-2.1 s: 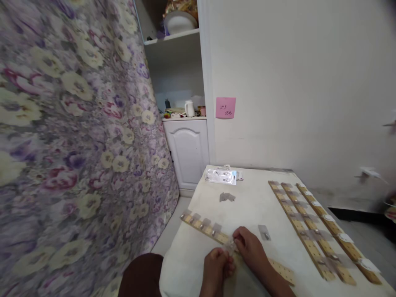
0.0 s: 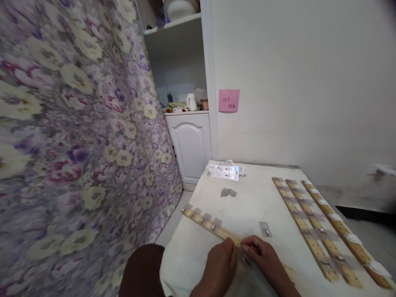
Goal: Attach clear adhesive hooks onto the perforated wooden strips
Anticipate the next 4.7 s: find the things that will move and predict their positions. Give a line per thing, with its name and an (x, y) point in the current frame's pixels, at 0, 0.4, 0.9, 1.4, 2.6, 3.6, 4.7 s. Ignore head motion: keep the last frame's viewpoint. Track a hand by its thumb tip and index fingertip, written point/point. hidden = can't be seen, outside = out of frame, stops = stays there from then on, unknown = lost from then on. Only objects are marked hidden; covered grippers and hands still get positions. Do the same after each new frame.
clear adhesive hook: (246, 259) (249, 267) (247, 265) (242, 260) (228, 232) stops
left hand: (236, 249)/(236, 257) (237, 248)/(236, 258) (238, 246)/(234, 255) (232, 240)/(232, 253) (226, 238)/(229, 245) (226, 236)/(229, 245) (227, 234)/(231, 246)
right hand: (245, 246)/(243, 248) (244, 250)/(248, 255) (244, 248)/(249, 256) (243, 244)/(245, 247) (233, 227)/(232, 228) (234, 230)/(233, 227) (233, 232)/(233, 227)

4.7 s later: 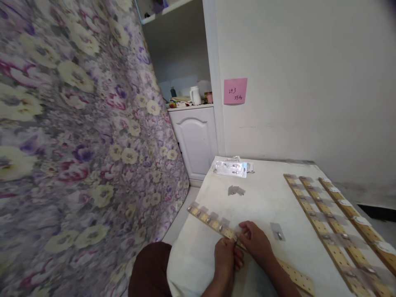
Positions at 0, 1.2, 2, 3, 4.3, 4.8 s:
clear adhesive hook: (278, 232) (278, 232) (278, 230) (271, 236) (255, 245) (256, 251)
left hand: (235, 235)/(239, 249) (236, 236)/(240, 245) (236, 238)/(235, 249) (254, 262)/(251, 265) (249, 252)/(249, 260) (253, 257)/(253, 265)
right hand: (241, 234)/(241, 227) (240, 236)/(240, 227) (283, 232)/(281, 228) (269, 236)/(271, 243) (263, 243)/(263, 248) (262, 245)/(262, 248)

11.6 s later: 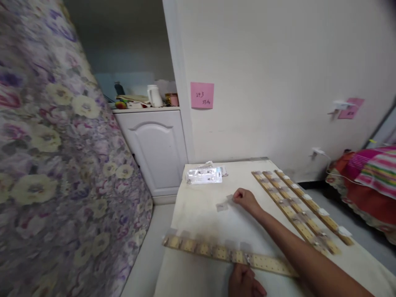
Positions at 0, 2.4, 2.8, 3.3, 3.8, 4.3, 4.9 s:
clear adhesive hook: (222, 207) (235, 212) (263, 248) (269, 257) (267, 257) (278, 267) (273, 260)
clear adhesive hook: (230, 199) hidden (262, 215) stops
right hand: (235, 200)/(235, 200) (242, 212)/(241, 212) (271, 251)/(271, 253) (273, 252)/(268, 254) (267, 257)/(262, 256) (271, 262)/(272, 263) (270, 250)/(264, 245)

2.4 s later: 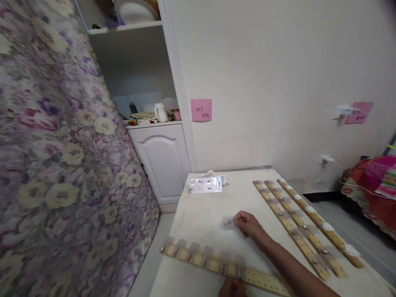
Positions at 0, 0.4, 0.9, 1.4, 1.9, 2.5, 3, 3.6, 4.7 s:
clear adhesive hook: (229, 222) (248, 260) (252, 268) (250, 269) (260, 280) (262, 274) (260, 274) (264, 273) (261, 272)
right hand: (236, 223)/(236, 223) (257, 264)/(258, 266) (259, 264)/(256, 267) (254, 270)/(251, 269) (256, 276)/(258, 277) (262, 264)/(257, 259) (264, 263)/(259, 261) (282, 248)/(274, 245) (263, 267)/(257, 260)

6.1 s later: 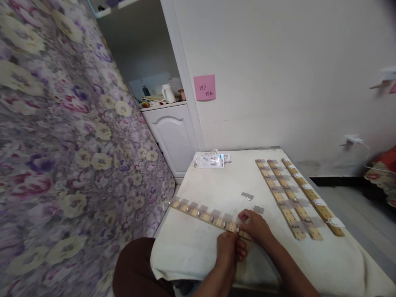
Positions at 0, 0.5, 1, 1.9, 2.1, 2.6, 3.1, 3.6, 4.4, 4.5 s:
clear adhesive hook: (259, 210) (259, 210) (257, 209) (253, 207) (248, 215) (249, 232) (251, 230) stops
left hand: (238, 234)/(241, 239) (239, 236)/(240, 238) (239, 236)/(239, 239) (237, 238)/(237, 244) (240, 236)/(244, 244) (247, 235)/(244, 239) (252, 239)/(250, 243) (255, 240)/(255, 244) (253, 242)/(256, 244) (253, 242)/(256, 244)
right hand: (241, 225)/(240, 219) (242, 227)/(239, 217) (247, 219)/(246, 213) (257, 206)/(259, 209) (256, 218)/(257, 219) (255, 231)/(252, 227) (255, 227)/(254, 224) stops

